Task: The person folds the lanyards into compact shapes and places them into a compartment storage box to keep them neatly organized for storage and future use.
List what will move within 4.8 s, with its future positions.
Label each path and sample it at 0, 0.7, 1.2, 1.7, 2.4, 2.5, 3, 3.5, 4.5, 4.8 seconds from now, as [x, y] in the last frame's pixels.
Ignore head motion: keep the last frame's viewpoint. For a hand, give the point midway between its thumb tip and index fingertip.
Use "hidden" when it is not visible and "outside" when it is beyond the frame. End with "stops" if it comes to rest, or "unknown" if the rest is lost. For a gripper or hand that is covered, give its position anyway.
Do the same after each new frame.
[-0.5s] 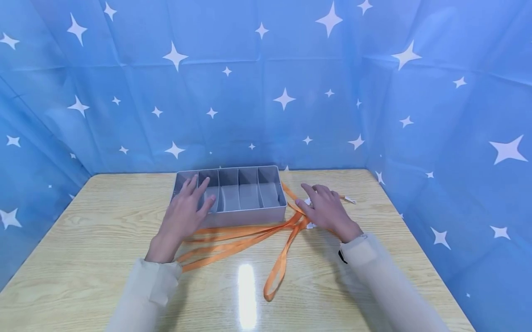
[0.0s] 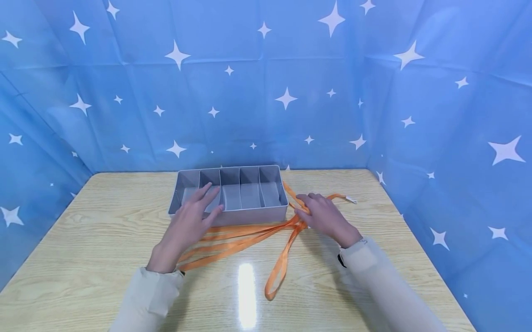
left hand: [228, 199] [241, 216] [250, 228] [255, 233] [256, 230] [256, 231] [255, 233] [256, 234] [266, 229] [266, 227]
right hand: [302, 205] [298, 216] [297, 223] [296, 222] [292, 223] [292, 223] [293, 223] [294, 225] [283, 224] [281, 222]

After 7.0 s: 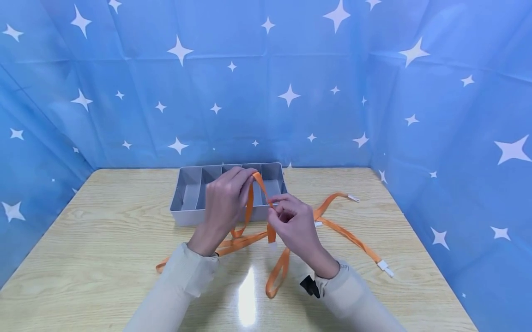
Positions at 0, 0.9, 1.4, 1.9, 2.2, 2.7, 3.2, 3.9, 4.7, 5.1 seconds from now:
orange lanyard with white clip: [257, 184] [256, 186] [254, 187] [256, 186] [260, 189] [264, 189] [262, 189] [261, 190] [257, 193] [267, 198]
left hand: [262, 174] [257, 166] [256, 163] [257, 160] [262, 162] [268, 163] [270, 164] [267, 161] [253, 161] [259, 174]
right hand: [278, 219] [270, 211] [266, 211] [269, 199] [272, 193] [270, 194] [264, 198] [261, 211] [266, 220] [273, 210]

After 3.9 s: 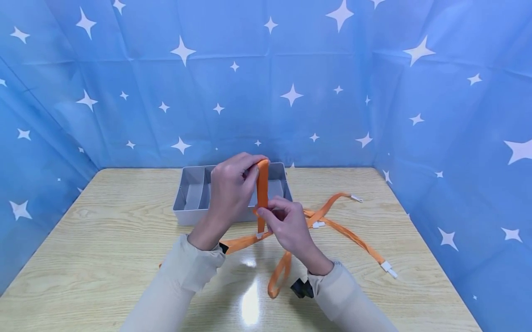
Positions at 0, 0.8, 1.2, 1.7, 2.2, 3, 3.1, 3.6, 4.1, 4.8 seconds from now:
orange lanyard with white clip: [263, 190] [259, 193] [269, 199] [275, 200] [280, 196] [281, 196] stops
left hand: [269, 161] [255, 161] [261, 174] [274, 185] [278, 191] [281, 200] [282, 201] [282, 202] [290, 215] [294, 217]
right hand: [263, 211] [268, 220] [275, 211] [282, 200] [287, 191] [287, 187] stops

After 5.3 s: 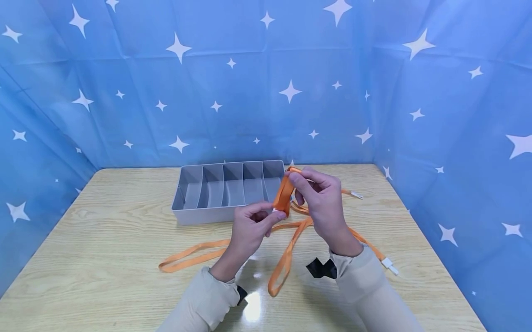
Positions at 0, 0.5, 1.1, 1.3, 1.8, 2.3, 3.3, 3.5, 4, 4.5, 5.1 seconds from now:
orange lanyard with white clip: [284, 193] [284, 189] [279, 188] [277, 187] stops
left hand: [289, 212] [284, 201] [283, 198] [282, 197] [279, 197] stops
right hand: [295, 175] [298, 171] [288, 180] [286, 181] [281, 189] [277, 199] [274, 205] [275, 205] stops

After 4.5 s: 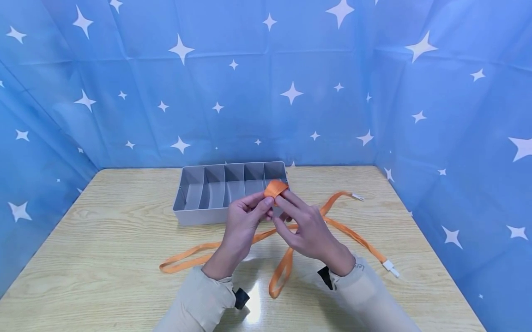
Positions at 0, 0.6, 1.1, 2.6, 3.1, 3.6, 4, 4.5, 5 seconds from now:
left hand: [279, 197] [278, 196] [273, 188] [282, 183] [285, 186] [285, 188] [284, 188] [282, 192] [280, 201]
right hand: [278, 212] [278, 210] [295, 194] [292, 188] [293, 189] [294, 188] [294, 189] [295, 189] [300, 192]

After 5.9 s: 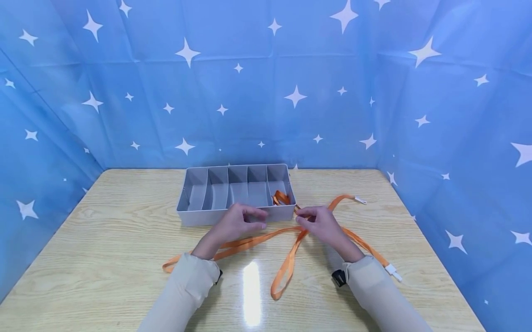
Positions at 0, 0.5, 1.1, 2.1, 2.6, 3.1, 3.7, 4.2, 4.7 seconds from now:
orange lanyard with white clip: [252, 242] [252, 242] [252, 242] [259, 242] [261, 235] [264, 218] [266, 204] [270, 203] [276, 202]
left hand: [274, 223] [271, 230] [266, 239] [264, 244] [265, 237] [270, 222] [272, 208] [275, 206] [281, 205]
right hand: [302, 217] [296, 226] [293, 229] [291, 230] [288, 231] [289, 219] [293, 211] stops

